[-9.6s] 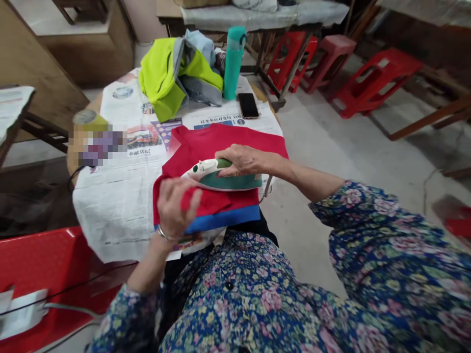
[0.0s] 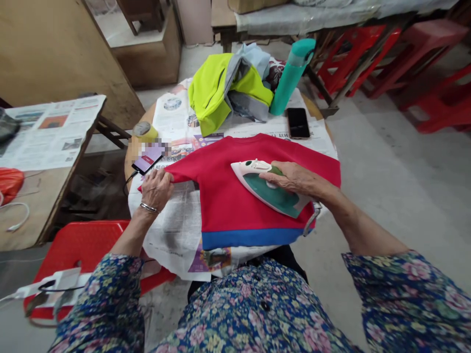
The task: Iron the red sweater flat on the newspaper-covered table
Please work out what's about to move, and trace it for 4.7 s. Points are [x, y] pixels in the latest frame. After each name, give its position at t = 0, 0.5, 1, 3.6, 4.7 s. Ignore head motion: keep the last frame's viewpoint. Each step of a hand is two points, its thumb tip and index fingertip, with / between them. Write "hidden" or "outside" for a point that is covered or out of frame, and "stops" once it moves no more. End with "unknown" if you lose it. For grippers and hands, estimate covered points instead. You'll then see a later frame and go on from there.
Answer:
green and white iron: [269, 186] [270, 186] [236, 172] hidden [231, 241]
left hand: [169, 182]/[172, 185] [213, 194]/[216, 184] [237, 233]/[239, 215] [185, 178]/[187, 181] [201, 149]/[198, 141]
right hand: [256, 175]/[271, 181] [257, 176]/[272, 180] [224, 164]/[235, 166] unknown

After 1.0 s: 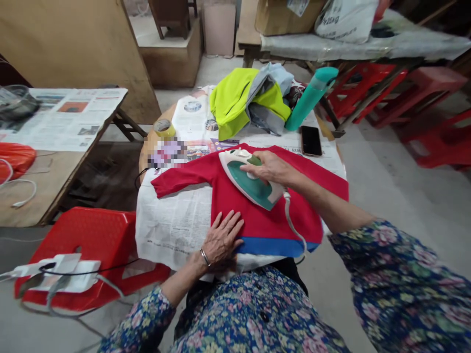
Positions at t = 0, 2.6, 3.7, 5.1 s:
green and white iron: [251, 177] hidden [239, 245] [306, 220]
left hand: [241, 238]/[245, 220] [199, 177]/[200, 180] [215, 151]/[212, 143] [236, 191]/[237, 171]

